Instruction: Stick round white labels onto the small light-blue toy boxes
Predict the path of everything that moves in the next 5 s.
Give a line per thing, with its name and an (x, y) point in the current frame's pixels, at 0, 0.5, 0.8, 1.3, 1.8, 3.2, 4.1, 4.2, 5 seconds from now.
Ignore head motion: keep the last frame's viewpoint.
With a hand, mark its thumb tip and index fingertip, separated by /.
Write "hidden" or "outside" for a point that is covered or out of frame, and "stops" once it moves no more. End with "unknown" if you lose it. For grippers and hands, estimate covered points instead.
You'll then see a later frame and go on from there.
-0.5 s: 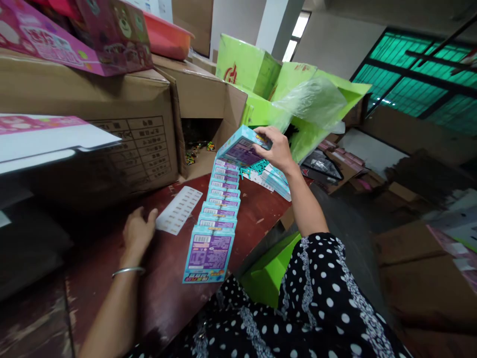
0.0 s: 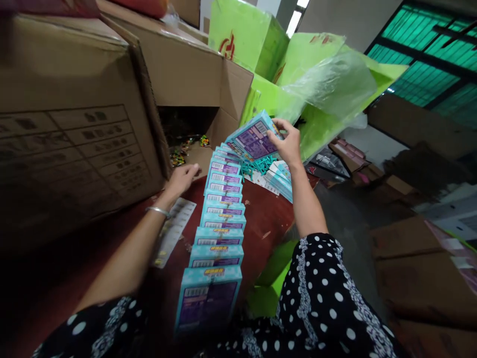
light-blue toy box: (253, 138) (253, 142) (247, 146) (232, 167) (228, 173) hidden hidden hidden hidden
white sheet of round labels: (174, 232) (174, 232) (174, 232) (174, 232) (174, 232) outside outside outside outside
left hand: (200, 164)/(202, 173) (215, 168)/(212, 172) (217, 175)/(210, 175) (218, 182)/(210, 179) (193, 183)/(189, 182) outside outside outside outside
right hand: (268, 131)/(268, 123) (271, 136)/(271, 126) (259, 136)/(259, 130) (232, 161)/(230, 155) (249, 163)/(247, 159) (210, 343)/(200, 301) outside/(211, 311) outside/(212, 310) outside/(216, 314)

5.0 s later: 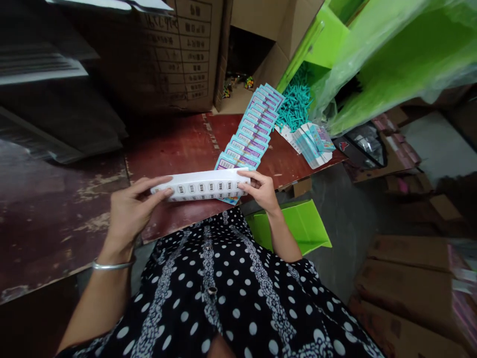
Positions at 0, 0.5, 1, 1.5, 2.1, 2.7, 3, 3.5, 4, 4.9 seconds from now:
white sheet of round labels: (205, 185) (208, 183) (203, 187) (207, 190) (212, 148) (223, 115) (220, 111) (219, 114) (221, 111) (219, 110)
left hand: (173, 189)/(170, 177) (172, 185)/(173, 182) (166, 180)/(162, 181) (164, 177)/(163, 179) (178, 124)/(175, 125) (205, 82)/(201, 86) (203, 82)/(197, 87) (203, 87)/(198, 92) (203, 82)/(199, 89) (199, 84)/(195, 90)
right hand: (236, 186)/(236, 174) (239, 183)/(239, 181) (241, 178)/(242, 180) (242, 171)/(245, 177) (254, 139)/(253, 141) (285, 85)/(286, 94) (269, 88)/(274, 93) (267, 94)/(270, 96) (268, 92)/(269, 85) (277, 72)/(280, 79)

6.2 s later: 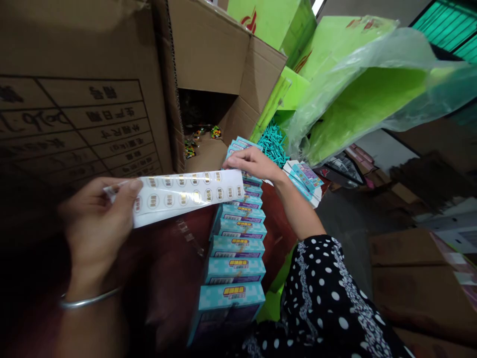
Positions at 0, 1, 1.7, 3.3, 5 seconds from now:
row of light-blue toy boxes: (238, 217) (238, 217) (238, 217) (238, 217) (251, 252)
white sheet of round labels: (187, 194) (185, 193) (186, 193) (167, 186) (154, 226)
left hand: (139, 184)/(134, 184) (135, 182)/(131, 183) (134, 184)/(129, 184) (117, 183)/(110, 187) outside
right hand: (226, 161)/(227, 170) (216, 178)/(220, 170) (214, 174)/(223, 176) (250, 139)/(253, 141) (254, 156)/(246, 165)

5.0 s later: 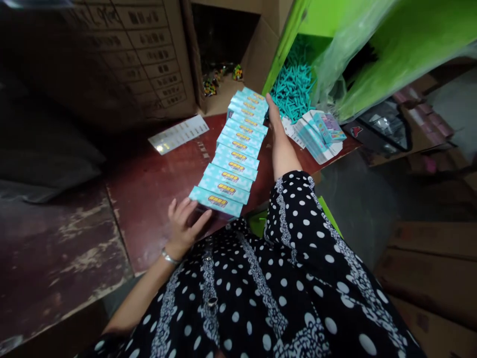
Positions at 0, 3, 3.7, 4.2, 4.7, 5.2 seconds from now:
row of light-blue toy boxes: (238, 151) (228, 169) (224, 165) (232, 149) (234, 146) (234, 146)
left hand: (207, 217)/(212, 215) (194, 225)/(197, 237) (192, 209)/(195, 190) (201, 197)/(191, 189) (199, 201)/(186, 181) (192, 198)/(189, 183)
right hand: (265, 92)/(257, 102) (240, 100)/(247, 111) (274, 108)/(263, 119) (268, 69)/(269, 84) (254, 136)/(256, 123) (208, 191)/(209, 167)

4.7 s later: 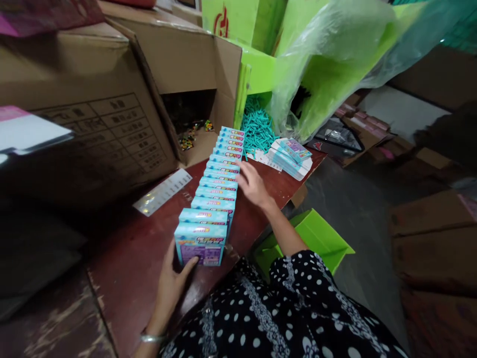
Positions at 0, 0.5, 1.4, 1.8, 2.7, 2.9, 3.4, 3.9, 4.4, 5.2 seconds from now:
white sheet of round labels: (162, 192) (162, 192) (135, 224) (118, 344) (169, 320) (175, 314) (186, 302) (182, 303) (196, 293) (190, 292)
left hand: (195, 253)/(178, 235) (187, 252)/(182, 236) (101, 249)/(98, 244) outside (151, 336)/(150, 332) (153, 326)/(152, 324) (158, 312)/(156, 309) (158, 306)/(156, 303) (168, 300)/(167, 298) (167, 294)/(166, 292)
right hand: (234, 178)/(233, 165) (203, 240)/(199, 215) (199, 239)/(195, 209) (161, 314)/(162, 293) (187, 292)/(199, 294) (188, 288)/(202, 287) (199, 284)/(211, 277) (196, 287)/(200, 286) (202, 230)/(207, 233) (194, 276)/(200, 278)

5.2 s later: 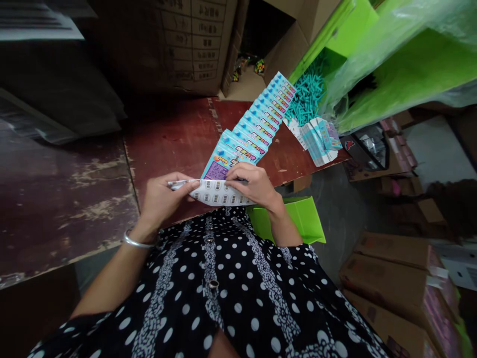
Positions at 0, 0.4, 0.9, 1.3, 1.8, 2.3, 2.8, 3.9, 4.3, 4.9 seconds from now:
white sheet of round labels: (214, 192) (222, 190) (224, 190) (221, 188) (226, 185) (222, 185) (232, 188) (228, 186) stops
left hand: (199, 183)/(195, 184) (202, 182)/(197, 183) (206, 181)/(201, 182) (212, 180)/(208, 181) (213, 179)/(209, 180) (213, 181)/(210, 180) (214, 180)/(208, 181) (217, 180)/(213, 182) (219, 181)/(215, 182) (217, 177)/(214, 179)
right hand: (224, 181)/(226, 186) (244, 146)/(244, 153) (242, 146)/(241, 141) (223, 178)/(226, 183) (234, 167)/(235, 172) (227, 178)/(231, 181) (256, 138)/(256, 143) (224, 182)/(228, 183) (226, 182)/(233, 184) (226, 178)/(226, 182)

